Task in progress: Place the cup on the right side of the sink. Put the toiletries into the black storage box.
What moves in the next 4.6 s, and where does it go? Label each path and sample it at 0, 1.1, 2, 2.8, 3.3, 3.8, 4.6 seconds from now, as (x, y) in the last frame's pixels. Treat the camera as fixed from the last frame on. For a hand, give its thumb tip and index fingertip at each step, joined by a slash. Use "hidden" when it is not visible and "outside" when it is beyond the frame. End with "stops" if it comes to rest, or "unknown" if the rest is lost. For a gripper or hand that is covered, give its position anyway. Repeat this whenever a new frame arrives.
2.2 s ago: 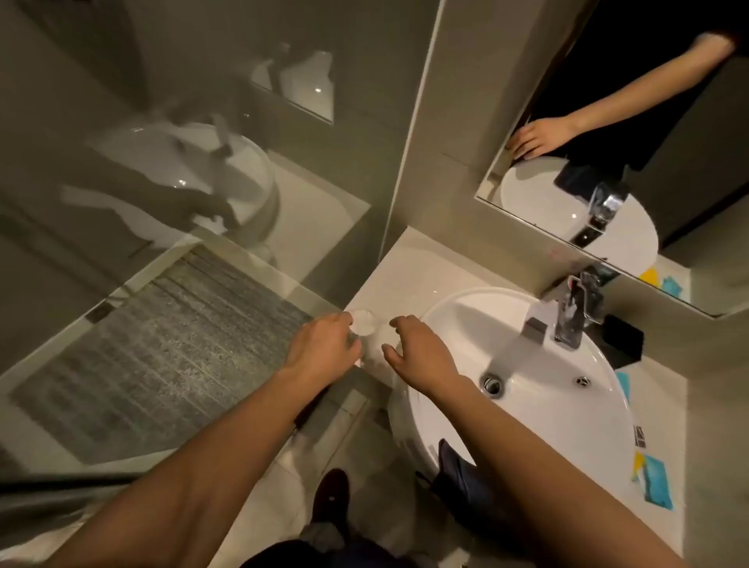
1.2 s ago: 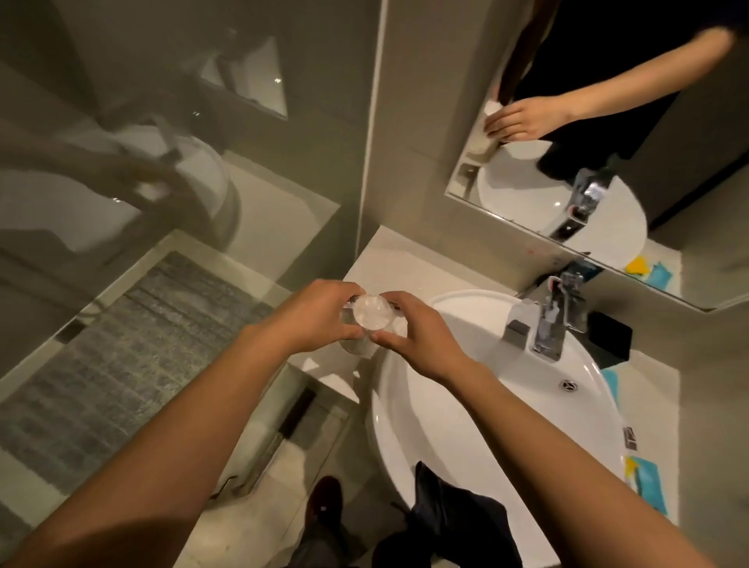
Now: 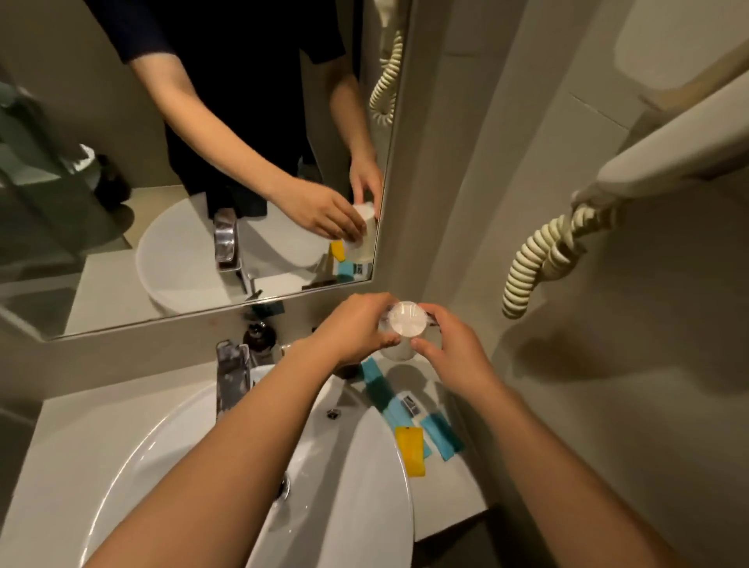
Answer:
long turquoise toiletry packet: (387, 401) (387, 401) (378, 390) (349, 286) (320, 322) stops
left hand: (400, 341)/(397, 310) (400, 339)/(391, 309) (329, 388)/(284, 362) stops
right hand: (411, 340)/(415, 307) (418, 347)/(431, 317) (381, 394)/(389, 395) (352, 290)/(353, 292) (322, 322)/(325, 325) (336, 326)/(339, 319) (401, 405)/(410, 394)

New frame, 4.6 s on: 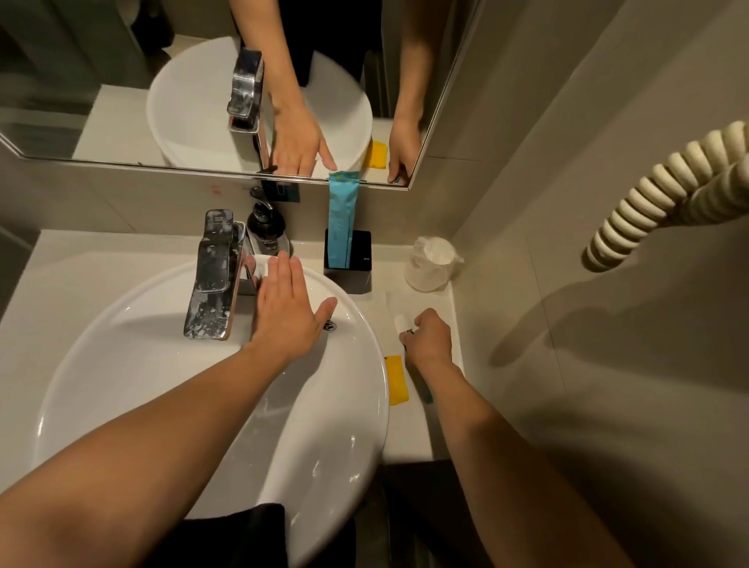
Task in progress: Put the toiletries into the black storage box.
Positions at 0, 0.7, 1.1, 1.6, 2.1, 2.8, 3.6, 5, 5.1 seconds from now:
long white packet with black label: (403, 324) (420, 280) (376, 197) (364, 220) stops
small yellow packet: (396, 379) (396, 379) (396, 379) (396, 379) (396, 379) (394, 381) (338, 233) (340, 261) (340, 261)
right hand: (404, 334)/(416, 326) (422, 274)/(426, 285) (377, 201)/(376, 206) (362, 229)/(365, 238) (377, 242)/(381, 238) (395, 360)/(399, 359) (359, 225)/(357, 227) (402, 280)/(402, 275) (426, 306)/(430, 297)

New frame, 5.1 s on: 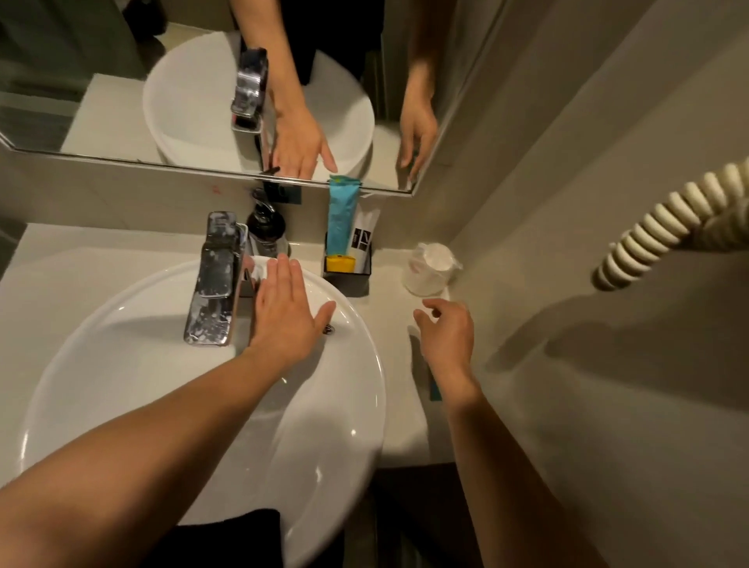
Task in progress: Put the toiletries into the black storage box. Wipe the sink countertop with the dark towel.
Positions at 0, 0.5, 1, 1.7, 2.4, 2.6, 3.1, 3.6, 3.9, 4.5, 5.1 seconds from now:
small turquoise packet: (434, 388) (425, 370) (411, 376) (346, 241) (345, 268) (345, 269) (345, 269) hidden hidden hidden hidden
dark towel: (222, 541) (222, 541) (222, 541) (222, 541) (222, 541) (222, 541) (222, 541) outside outside outside outside
left hand: (331, 300)/(290, 259) (327, 299)/(287, 258) (328, 298)/(288, 257) (326, 298)/(286, 257) (328, 297)/(288, 256) (330, 298)/(290, 257) (285, 371)/(269, 334) (201, 548)/(178, 527) (209, 558)/(186, 522) (133, 563)/(111, 558) outside
right hand: (422, 310)/(426, 301) (427, 370)/(436, 356) (423, 359)/(424, 360) (363, 234)/(362, 240) (354, 253)/(358, 263) (356, 250)/(360, 261) (300, 359)/(310, 355) (227, 553)/(258, 500) (227, 559)/(263, 526) (168, 563)/(198, 549) outside

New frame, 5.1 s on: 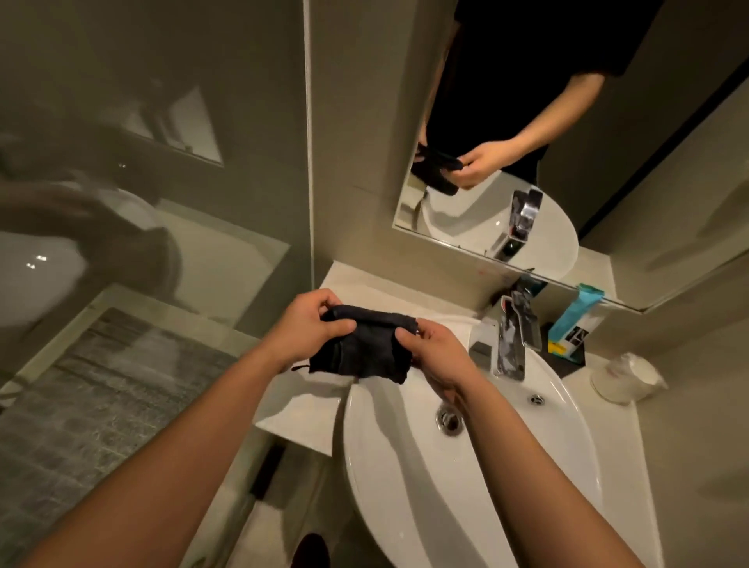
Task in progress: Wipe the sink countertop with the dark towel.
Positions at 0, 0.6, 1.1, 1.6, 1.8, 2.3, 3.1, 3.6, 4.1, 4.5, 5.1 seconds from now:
dark towel: (364, 344) (354, 303) (353, 304) (347, 303) (343, 311) (317, 361) (281, 452) (291, 359) (371, 304) (367, 304) (336, 348)
left hand: (349, 329)/(339, 322) (324, 307)/(331, 300) (362, 326)/(367, 286) (363, 309)/(370, 290) (358, 316)/(363, 298) (326, 370)/(332, 350) (278, 461)/(289, 457) (275, 306)/(294, 323) (393, 308)/(400, 300) (385, 316)/(394, 304) (355, 367)/(364, 351)
right hand: (396, 334)/(389, 330) (362, 311)/(360, 304) (379, 302)/(380, 312) (403, 315)/(444, 304) (395, 318)/(439, 304) (393, 325)/(439, 312) (394, 326)/(441, 311) (394, 323)/(448, 320) stops

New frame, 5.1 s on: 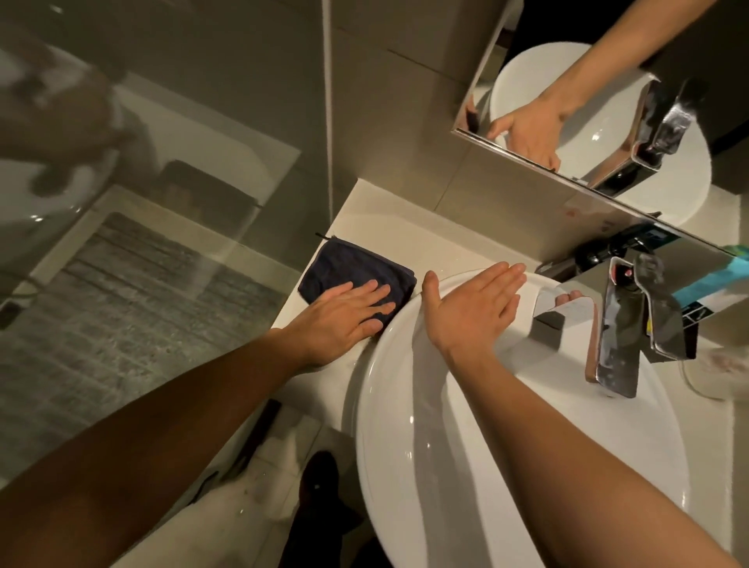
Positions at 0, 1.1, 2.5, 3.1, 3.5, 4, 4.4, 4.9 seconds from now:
dark towel: (357, 281) (314, 484) (448, 240) (379, 264) (327, 329) (311, 422) outside outside
left hand: (379, 321)/(392, 300) (293, 426)/(315, 435) (440, 281)/(467, 274) (396, 304)/(412, 287) (354, 370)/(368, 344) (346, 450)/(347, 419) (314, 556)/(363, 511) outside
right hand: (436, 275)/(510, 271) (439, 273)/(514, 270) (438, 272)/(510, 268) (436, 274)/(508, 271) (437, 276)/(509, 274) (411, 431)/(459, 379) outside/(474, 502) outside

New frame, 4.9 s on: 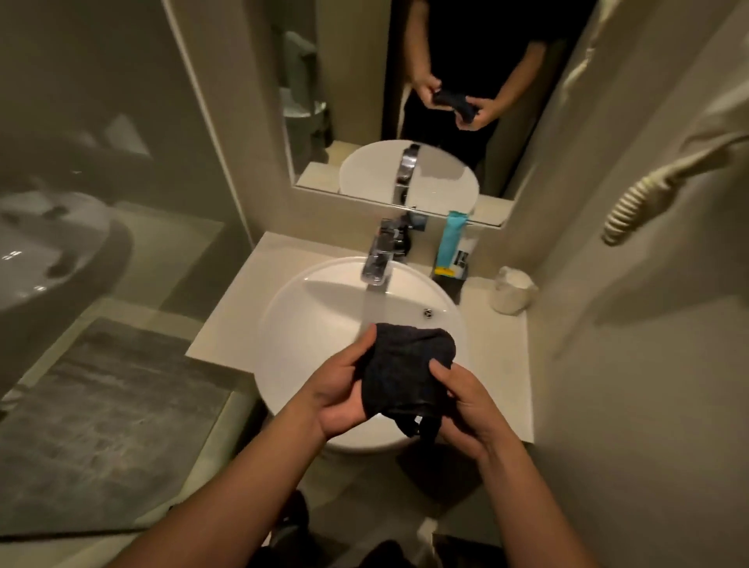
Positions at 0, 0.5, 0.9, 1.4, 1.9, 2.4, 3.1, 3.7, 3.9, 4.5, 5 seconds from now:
dark towel: (407, 375) (498, 386) (509, 317) (487, 331) (494, 326) (497, 345) (499, 396) (494, 404) (512, 333) (475, 314) (486, 347)
left hand: (382, 328)/(415, 342) (479, 365)/(490, 358) (468, 292)/(461, 286) (434, 294)/(416, 268) (440, 292)/(417, 263) stops
right hand: (423, 364)/(406, 361) (519, 384)/(508, 372) (533, 295)/(519, 301) (463, 346)/(475, 330) (479, 327)/(485, 313) (487, 344)/(488, 332) (489, 395)/(488, 381) (544, 391)/(505, 385) (542, 315)/(519, 318) (457, 315)/(454, 305) (473, 344)/(468, 334)

